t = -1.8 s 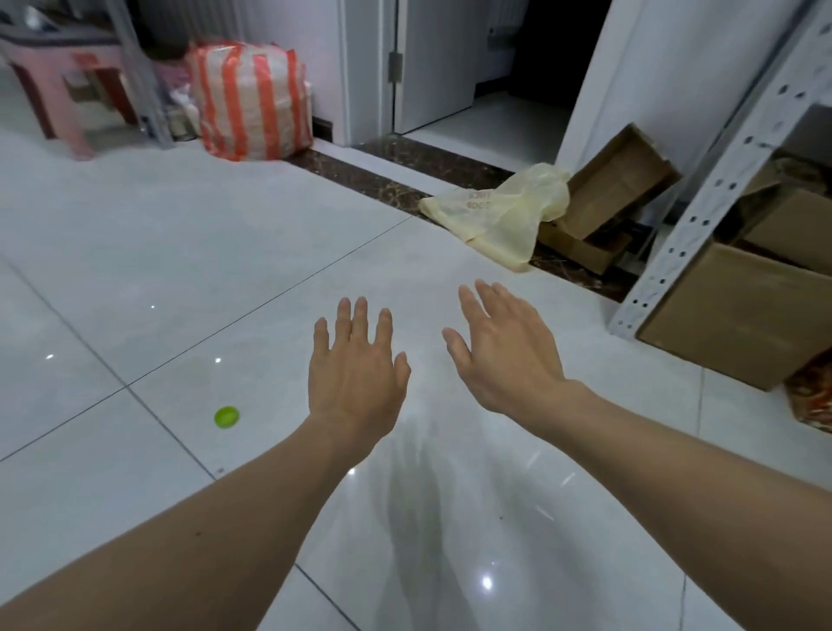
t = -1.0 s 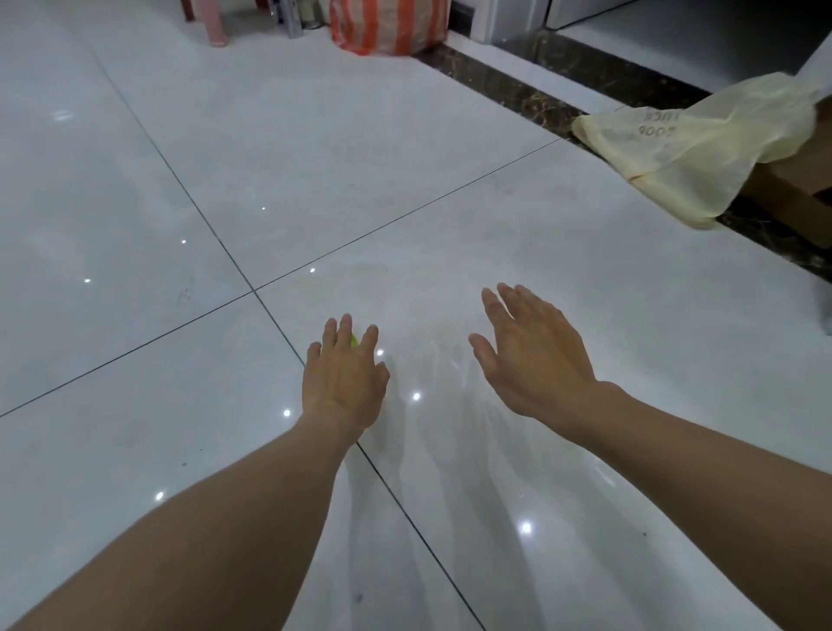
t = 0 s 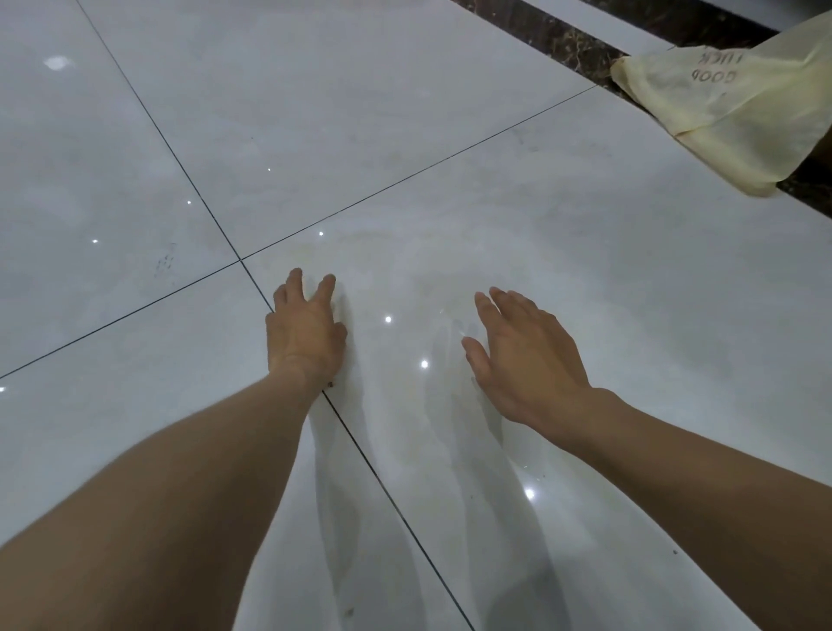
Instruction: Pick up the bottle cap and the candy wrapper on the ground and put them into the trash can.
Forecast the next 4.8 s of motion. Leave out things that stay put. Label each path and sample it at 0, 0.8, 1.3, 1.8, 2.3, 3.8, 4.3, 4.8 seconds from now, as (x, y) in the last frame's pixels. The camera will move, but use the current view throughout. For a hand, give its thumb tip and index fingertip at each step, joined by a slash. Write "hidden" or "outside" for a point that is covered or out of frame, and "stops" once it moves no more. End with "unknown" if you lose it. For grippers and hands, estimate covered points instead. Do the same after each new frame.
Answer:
green bottle cap: hidden hidden (702, 354) outside outside outside hidden hidden
left hand: (333, 321)/(328, 277) (372, 319)/(395, 286) (677, 356)/(728, 285) outside outside outside unknown
right hand: (469, 330)/(481, 284) (494, 329)/(504, 280) (729, 364)/(725, 344) outside outside outside unknown

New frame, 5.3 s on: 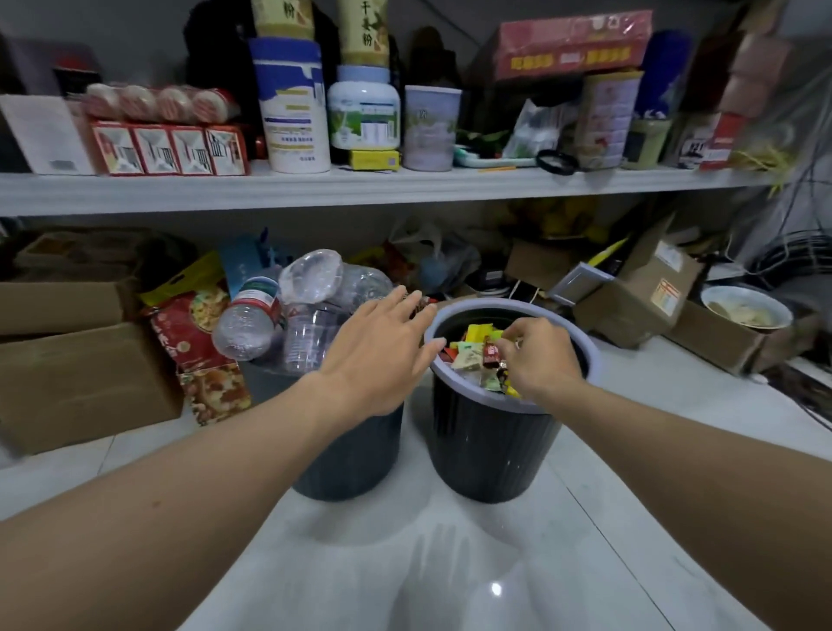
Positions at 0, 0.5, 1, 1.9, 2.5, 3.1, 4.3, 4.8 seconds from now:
left hand: (443, 335)/(436, 292) (455, 332)/(448, 290) outside unknown
right hand: (497, 335)/(500, 345) (502, 354)/(513, 346) outside unknown

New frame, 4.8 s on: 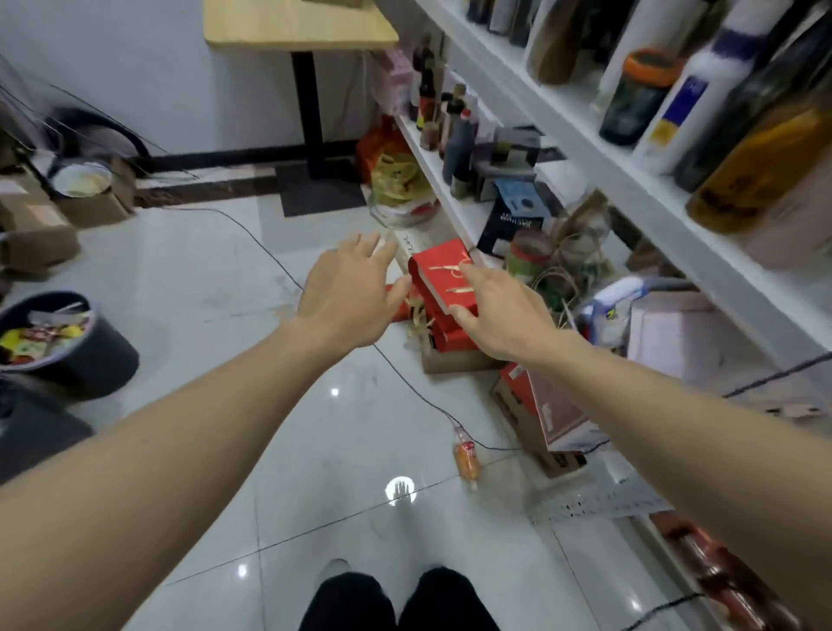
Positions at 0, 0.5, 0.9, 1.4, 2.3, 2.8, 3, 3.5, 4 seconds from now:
plastic bottle with orange label: (467, 459) (467, 459) (458, 462) (446, 455) (209, 343) outside outside outside outside
left hand: (406, 271)/(388, 244) (413, 405)/(409, 385) (422, 428)/(420, 407) (413, 434)/(411, 414) (146, 348)/(121, 320) outside outside outside outside
right hand: (456, 300)/(463, 272) (439, 425)/(447, 409) (452, 451)/(457, 439) (441, 461)/(450, 440) (222, 363)/(226, 313) outside outside outside outside

